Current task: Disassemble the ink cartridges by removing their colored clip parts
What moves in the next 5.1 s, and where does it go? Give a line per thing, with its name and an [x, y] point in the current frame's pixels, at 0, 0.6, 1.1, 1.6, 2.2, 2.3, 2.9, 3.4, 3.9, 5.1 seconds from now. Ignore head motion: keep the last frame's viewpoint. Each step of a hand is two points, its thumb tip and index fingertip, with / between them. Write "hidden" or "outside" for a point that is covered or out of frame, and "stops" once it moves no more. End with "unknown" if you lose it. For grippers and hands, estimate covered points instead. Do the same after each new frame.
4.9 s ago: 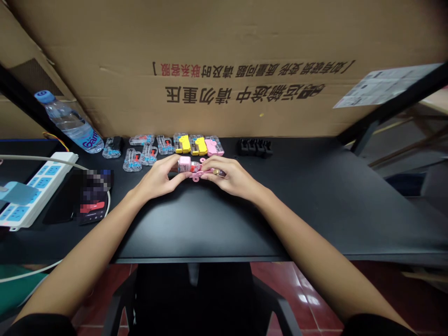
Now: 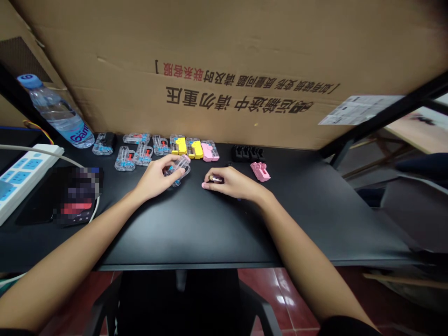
clear ink cartridge with pink cap: [178, 169] [179, 169] [180, 170] [180, 171] [180, 171] [180, 171] [180, 171] [179, 171] [180, 171] [173, 180]
purple screwdriver with gold cap: [216, 179] [217, 179] [216, 181] [220, 175] [220, 175] [221, 173] [222, 174] [246, 160] [241, 160] [214, 175]
small pink ring: [205, 179] [205, 181] [206, 185] [211, 177] [212, 176] [212, 175] [214, 176] [235, 163] stops
small pink ring: [204, 185] [205, 182] [206, 186] [211, 178] [212, 176] [212, 176] [214, 177] [235, 164] stops
left hand: [185, 171]/[185, 161] [185, 171]/[185, 161] [185, 172]/[185, 162] [185, 173]/[186, 163] [186, 173]/[186, 163] [186, 173]/[186, 164] [186, 173]/[186, 164] [186, 173]/[185, 163] [186, 173]/[186, 162] [177, 176]/[177, 167]
right hand: [203, 186]/[207, 186] [206, 186]/[209, 183] [206, 186]/[209, 186] [210, 179]/[213, 178] [211, 178]/[213, 176] [212, 178]/[214, 176] [217, 178]/[218, 177] [235, 164]/[237, 165] [231, 165]/[234, 165] [206, 176]/[201, 176]

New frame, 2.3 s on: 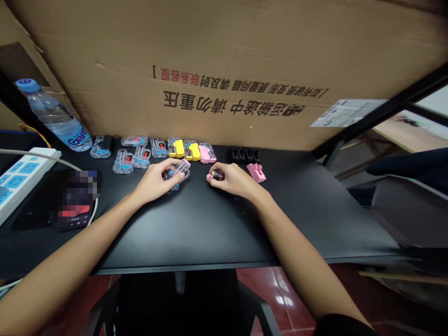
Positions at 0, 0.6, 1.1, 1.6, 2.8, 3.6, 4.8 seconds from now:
clear ink cartridge with pink cap: [178, 173] [178, 172] [178, 172] [178, 173] [171, 181] [157, 163] [156, 161]
purple screwdriver with gold cap: [218, 175] [219, 175] [242, 161] [238, 161] [211, 176] [209, 170] [201, 185]
clear ink cartridge with pink clip: [206, 153] [206, 153] [206, 153] [206, 153] [206, 153] [206, 164] [185, 189]
small pink ring: [209, 176] [212, 177] [232, 164] stops
small pink ring: [209, 177] [212, 178] [232, 165] stops
left hand: [184, 175]/[184, 165] [184, 175]/[184, 165] [183, 175]/[183, 164] [184, 174]/[183, 164] [175, 177]/[175, 169] [170, 177]/[167, 179] [187, 207]/[190, 173]
right hand: [209, 179]/[211, 177] [214, 179]/[215, 178] [231, 166]/[234, 166] [227, 167]/[231, 167] [204, 177]/[199, 177] [205, 172]/[201, 165] [189, 202]/[182, 176]

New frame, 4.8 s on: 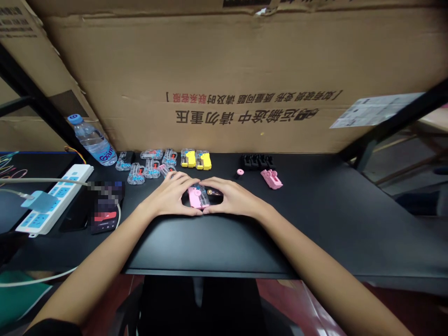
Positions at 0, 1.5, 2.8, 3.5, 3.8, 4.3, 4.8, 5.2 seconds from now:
purple screwdriver with gold cap: [214, 193] [222, 191] [238, 183] [238, 185] [235, 189] [229, 176] [238, 180] [236, 185]
left hand: [201, 214]/[203, 182] [199, 195]/[199, 172] [207, 210]/[207, 194] [208, 211]/[209, 193] [208, 213]/[209, 195] [211, 215]/[211, 198] [211, 213]/[211, 196] [207, 205]/[207, 190]
right hand: [203, 210]/[196, 185] [211, 199]/[211, 199] [214, 176]/[212, 191] [209, 181]/[211, 193] [206, 185]/[211, 200] [206, 176]/[211, 194] [211, 176]/[213, 193] [206, 182]/[212, 195]

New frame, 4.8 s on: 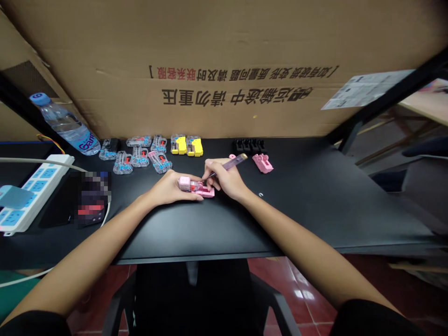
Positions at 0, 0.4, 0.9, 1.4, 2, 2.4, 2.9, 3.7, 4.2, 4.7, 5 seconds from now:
purple screwdriver with gold cap: [230, 164] [228, 170] [221, 176] [222, 168] [217, 192] [231, 173] [208, 183] [211, 179] [225, 166] [247, 150] [240, 165]
clear ink cartridge with pink clip: [195, 187] [191, 179] [188, 178] [189, 177] [186, 176] [187, 173] [186, 173] [192, 187] stops
left hand: [202, 199]/[203, 183] [199, 192]/[198, 177] [200, 191]/[198, 178] [198, 189]/[196, 174] [197, 186]/[194, 173] [195, 183]/[192, 168] [194, 180]/[191, 167] [197, 195]/[202, 172] [196, 192]/[202, 174] [195, 191]/[203, 177] [195, 191]/[200, 183]
right hand: [202, 161]/[205, 179] [197, 167]/[204, 181] [195, 174]/[207, 187] [196, 167]/[201, 182] [194, 181]/[205, 191] [213, 162]/[208, 178] [197, 178]/[198, 179] [201, 181]/[198, 182] [208, 166]/[208, 172] [232, 140]/[227, 156] [227, 176]/[238, 178]

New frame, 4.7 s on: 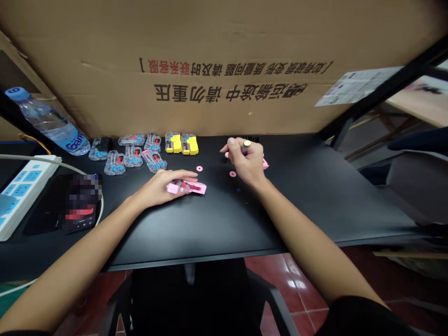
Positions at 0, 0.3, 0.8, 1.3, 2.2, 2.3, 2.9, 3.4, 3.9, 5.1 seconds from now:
purple screwdriver with gold cap: [242, 147] [236, 163] [233, 166] [239, 161] [211, 168] [210, 169] [204, 169] [226, 154] [240, 147] [240, 146]
small pink ring: [199, 169] [199, 169] [199, 169] [199, 169] [199, 169] [199, 168] [209, 162] [216, 158] [229, 154] [227, 155]
small pink ring: [232, 174] [229, 175] [228, 177] [231, 170] hidden hidden hidden [216, 159] [228, 156] [227, 156]
left hand: [190, 191]/[198, 177] [190, 191]/[195, 182] stops
right hand: [227, 137]/[222, 154] [222, 175]/[234, 176] [222, 178]/[233, 177] [230, 173]/[234, 170] [199, 171]/[204, 172] [201, 171]/[203, 172] [200, 174]/[198, 171] [216, 160]/[217, 159] [228, 156]/[233, 156] [227, 151]/[230, 151]

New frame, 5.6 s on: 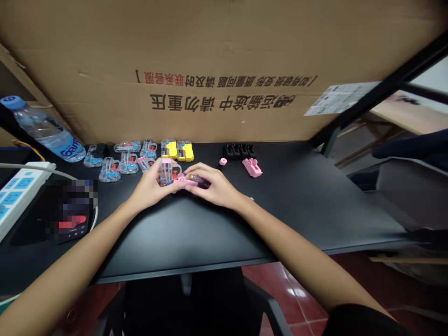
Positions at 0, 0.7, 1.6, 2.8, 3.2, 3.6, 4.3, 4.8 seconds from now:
clear ink cartridge with pink clip: [173, 175] [179, 177] [184, 180] [182, 180] [181, 177] [180, 179] stops
left hand: [185, 183]/[176, 167] [181, 186]/[180, 175] [183, 187]/[183, 181] [183, 185]/[178, 183] [181, 182]/[178, 180] [179, 184]/[179, 179] [181, 188]/[181, 184] [180, 187]/[179, 183]
right hand: [186, 185]/[183, 181] [188, 185]/[188, 184] [195, 182]/[204, 185] [192, 185]/[190, 188] [192, 184]/[188, 184] [191, 183]/[187, 183] [192, 183]/[190, 184] [194, 184]/[193, 187]

